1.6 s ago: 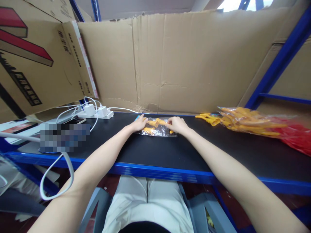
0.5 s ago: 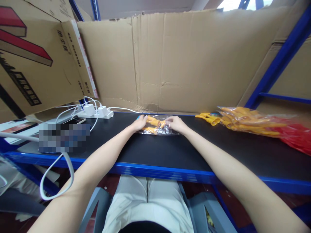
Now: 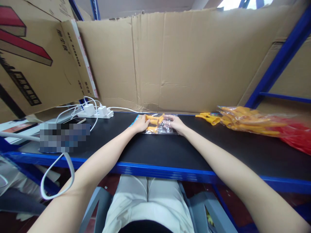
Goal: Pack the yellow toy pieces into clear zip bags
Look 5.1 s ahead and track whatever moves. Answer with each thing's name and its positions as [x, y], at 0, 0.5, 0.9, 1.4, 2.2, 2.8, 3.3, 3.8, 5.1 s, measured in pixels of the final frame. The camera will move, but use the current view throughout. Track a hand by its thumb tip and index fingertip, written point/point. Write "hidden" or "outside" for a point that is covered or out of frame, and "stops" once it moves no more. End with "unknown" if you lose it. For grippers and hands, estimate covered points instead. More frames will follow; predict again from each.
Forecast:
yellow toy piece: [212, 120] [212, 120] [212, 120] [212, 120] [211, 119] [195, 124] [179, 125] [178, 119] [160, 123]
yellow toy piece: [204, 115] [204, 115] [204, 115] [204, 115] [204, 115] [189, 119] [200, 119] stops
left hand: [150, 120]/[148, 117] [152, 122]/[150, 117] [151, 121]/[149, 122] [145, 121]/[142, 121] [143, 120]/[141, 121] [144, 120]/[141, 121] [144, 120]/[141, 121] [144, 120]/[142, 121] [146, 113]/[146, 116]
right hand: [163, 122]/[162, 116] [164, 123]/[165, 118] [162, 124]/[162, 117] [187, 111]/[184, 110] [202, 121]/[208, 117] [191, 123]/[193, 120] [179, 120]/[179, 125] [181, 122]/[183, 122] [166, 122]/[163, 120]

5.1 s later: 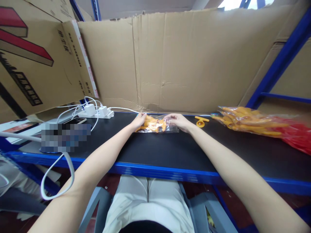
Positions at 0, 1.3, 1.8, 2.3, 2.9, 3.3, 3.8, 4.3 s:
yellow toy piece: [201, 121] [192, 120] [182, 117] [168, 121] [168, 121] [166, 122] [163, 127] [161, 128]
right hand: [167, 122]/[164, 120] [196, 122]/[192, 117] [186, 120]/[186, 119] [171, 124]/[171, 123] [171, 124]/[171, 123] [168, 126]/[169, 125] [163, 126]/[163, 126] [170, 123]/[166, 122]

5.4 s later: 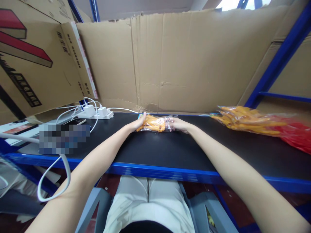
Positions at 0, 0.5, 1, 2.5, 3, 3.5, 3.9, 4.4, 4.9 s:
clear zip bag with colorful header: [156, 124] [156, 123] [157, 123] [162, 131] [161, 135] [160, 135] [160, 137] [160, 137] [156, 137]
right hand: [166, 126]/[163, 124] [167, 124]/[167, 124] [166, 123]/[170, 125] [175, 116]/[180, 121] [169, 122]/[170, 123] [169, 122]/[171, 123] [171, 123]/[170, 121] [175, 125]/[173, 124] [167, 123]/[174, 129]

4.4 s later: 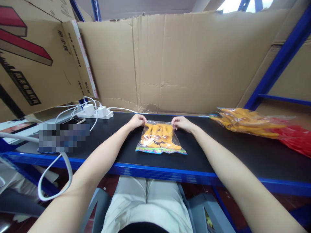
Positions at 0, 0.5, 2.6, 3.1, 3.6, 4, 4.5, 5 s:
clear zip bag with colorful header: [159, 137] [156, 138] hidden hidden [248, 110] stops
left hand: [144, 123]/[146, 123] [142, 120]/[146, 123] [144, 117]/[148, 120] [144, 117]/[148, 120] [145, 119]/[149, 121] [145, 121]/[147, 120] [130, 114]/[125, 104] [103, 119]/[90, 111]
right hand: [174, 126]/[173, 125] [167, 123]/[173, 129] unknown

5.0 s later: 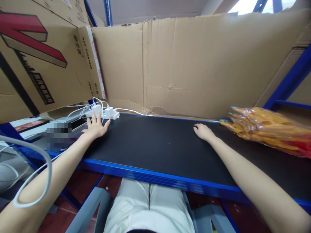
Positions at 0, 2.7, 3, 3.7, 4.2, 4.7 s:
left hand: [110, 119]/[98, 112] [150, 128]/[149, 124] [149, 128]/[149, 124] [159, 130]/[161, 126] [159, 130]/[164, 121] [165, 124]/[165, 126]

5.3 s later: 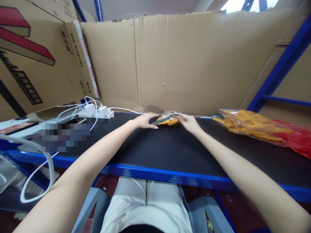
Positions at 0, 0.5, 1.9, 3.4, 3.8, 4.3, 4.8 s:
clear zip bag with colorful header: [168, 119] [172, 115] [176, 110] [159, 116] [158, 119] [155, 119] [157, 124]
left hand: [158, 128]/[160, 116] [162, 113]/[160, 118] [165, 108]/[167, 108] [148, 112]/[145, 104] [147, 109]/[151, 112] [140, 107]/[146, 110] [146, 112]/[148, 113]
right hand: [177, 117]/[173, 114] [185, 117]/[182, 116] [190, 105]/[189, 105] [175, 109]/[174, 111] [169, 113]/[170, 115] [171, 115]/[173, 117] [168, 117]/[168, 117]

